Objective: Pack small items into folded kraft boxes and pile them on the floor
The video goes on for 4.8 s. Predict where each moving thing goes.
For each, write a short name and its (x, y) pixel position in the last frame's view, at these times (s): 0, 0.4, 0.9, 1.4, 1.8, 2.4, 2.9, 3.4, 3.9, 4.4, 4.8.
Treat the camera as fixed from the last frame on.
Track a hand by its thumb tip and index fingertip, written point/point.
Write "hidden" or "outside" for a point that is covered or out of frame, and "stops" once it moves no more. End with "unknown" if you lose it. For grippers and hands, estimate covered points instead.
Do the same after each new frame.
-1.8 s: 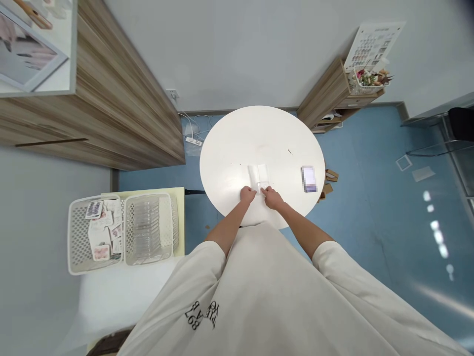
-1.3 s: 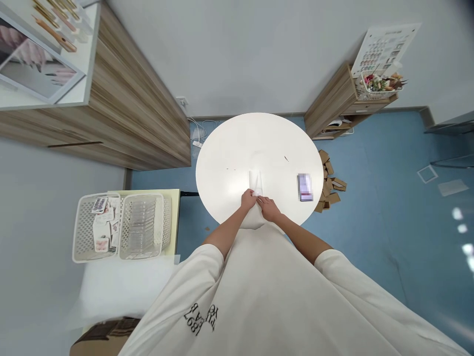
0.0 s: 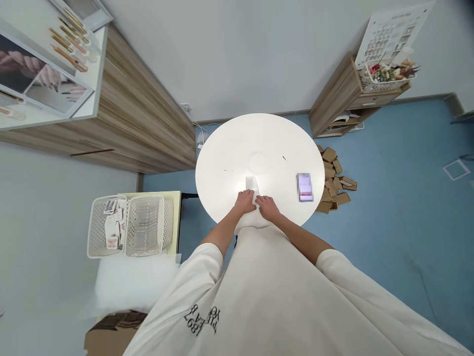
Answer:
small item wrapped in white foam: (252, 186) (249, 191) (246, 192) (243, 192) (221, 190) stops
brown kraft folding box: (110, 342) (110, 342) (110, 342) (110, 342) (110, 342) (110, 342) (110, 342) (110, 342) (110, 342) (110, 342) (125, 342)
left hand: (254, 206)/(255, 197) (249, 204)/(249, 198) (246, 214)/(249, 201) (241, 212)/(244, 198) (219, 209)/(220, 196) (213, 209)/(217, 197) (229, 234)/(229, 220) (231, 277)/(228, 262) (160, 355)/(154, 343) outside outside
right hand: (263, 208)/(255, 203) (256, 201)/(251, 199) (252, 189)/(249, 185) (251, 199)/(245, 194) (227, 199)/(222, 194) (232, 204)/(230, 197) (246, 225)/(243, 218) (246, 265)/(242, 256) (190, 314)/(184, 309) outside outside

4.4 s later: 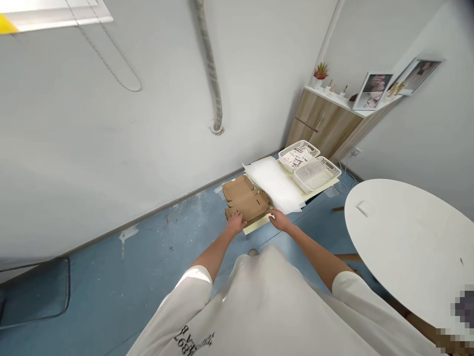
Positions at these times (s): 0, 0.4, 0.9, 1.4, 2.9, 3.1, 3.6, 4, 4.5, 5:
brown kraft folding box: (245, 199) (245, 199) (244, 199) (243, 196) (321, 188) (362, 208) (420, 259) (416, 252) (415, 252) (412, 249)
left hand: (246, 222)/(243, 218) (244, 223)/(242, 218) (244, 221)/(243, 219) (241, 212)/(241, 214) (308, 206)/(321, 200) (348, 223)/(364, 221) (402, 261)/(421, 268) (395, 250)/(400, 256) (392, 249)/(391, 250) (405, 257)/(405, 258)
right hand: (270, 217)/(265, 213) (265, 213)/(260, 210) (261, 213)/(256, 211) (258, 206)/(255, 206) (340, 212)/(334, 201) (385, 239)/(379, 225) (442, 296)/(435, 280) (426, 280)/(415, 273) (422, 281)/(411, 276) (419, 270)/(411, 270)

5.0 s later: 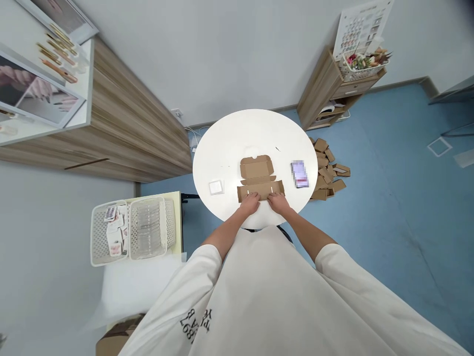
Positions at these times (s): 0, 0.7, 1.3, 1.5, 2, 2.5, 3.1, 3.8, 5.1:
left hand: (258, 203)/(259, 200) (259, 198)/(261, 191) (258, 197)/(261, 188) (258, 198)/(260, 191) (250, 199)/(250, 187) (245, 198)/(243, 190) (253, 203)/(252, 189) (251, 202)/(253, 196) (252, 199)/(253, 185)
right hand: (269, 200)/(269, 201) (272, 176)/(270, 173) (274, 174)/(271, 173) (268, 185)/(266, 177) (266, 196)/(264, 179) (265, 198)/(264, 180) (266, 197)/(264, 179) (266, 198)/(264, 179) (277, 191)/(274, 183)

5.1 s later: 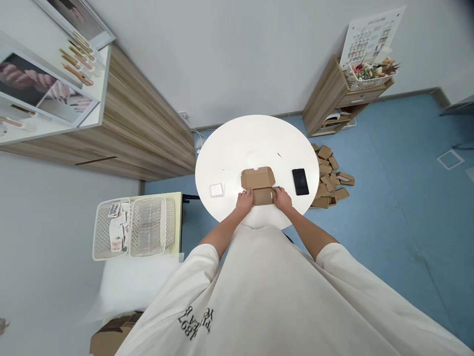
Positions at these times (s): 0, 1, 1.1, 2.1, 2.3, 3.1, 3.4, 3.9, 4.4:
small item wrapped in white foam: (216, 190) (216, 190) (216, 190) (216, 190) (214, 190) (218, 187) (248, 193) (256, 197) (256, 197)
left hand: (252, 204)/(253, 190) (251, 204)/(254, 190) (251, 204)/(254, 190) (240, 201)/(242, 194) (217, 194)/(214, 189) (221, 190)/(221, 190) (248, 197)/(247, 197) (243, 193)/(243, 190) (244, 186)/(240, 181)
right hand: (276, 198)/(274, 189) (269, 203)/(271, 199) (266, 204)/(270, 199) (267, 205)/(264, 188) (267, 204)/(264, 188) (267, 204)/(262, 186) (267, 205)/(264, 185) (268, 201)/(269, 185) (272, 182)/(275, 174)

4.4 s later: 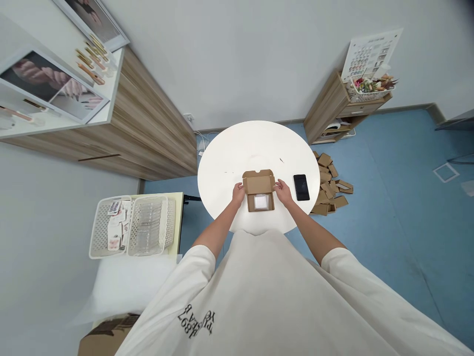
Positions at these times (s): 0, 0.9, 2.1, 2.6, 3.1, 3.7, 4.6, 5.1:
brown kraft folding box: (260, 191) (260, 192) (261, 189) (262, 193) (260, 193) (260, 195) (260, 195) (258, 208)
left hand: (247, 189)/(243, 184) (243, 179)/(249, 184) (251, 196)/(246, 184) (248, 192)/(249, 189) (246, 196)/(249, 189) (246, 197)/(250, 190) (249, 196)/(245, 187) (249, 216)/(245, 204)
right hand: (274, 186)/(277, 179) (282, 178)/(273, 180) (273, 196)/(276, 184) (277, 194)/(275, 186) (276, 194)/(273, 187) (276, 194)/(273, 188) (272, 195)/(277, 185) (270, 214)/(274, 207)

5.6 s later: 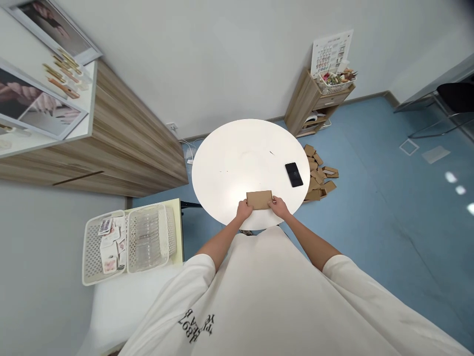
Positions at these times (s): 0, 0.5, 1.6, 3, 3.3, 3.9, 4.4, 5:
brown kraft folding box: (259, 200) (298, 180) (342, 167) hidden hidden hidden hidden hidden
left hand: (252, 207)/(251, 202) (289, 189)/(286, 176) (330, 173)/(328, 162) (263, 203)/(262, 192) (234, 226)/(232, 213) (213, 252)/(206, 243) (177, 272)/(172, 261) (155, 281)/(151, 265)
right hand: (270, 202)/(269, 200) (308, 186)/(309, 181) (348, 177)/(350, 173) (282, 194)/(278, 190) (253, 215)/(249, 210) (226, 231)/(221, 229) (192, 247)/(186, 246) (161, 265)/(159, 266)

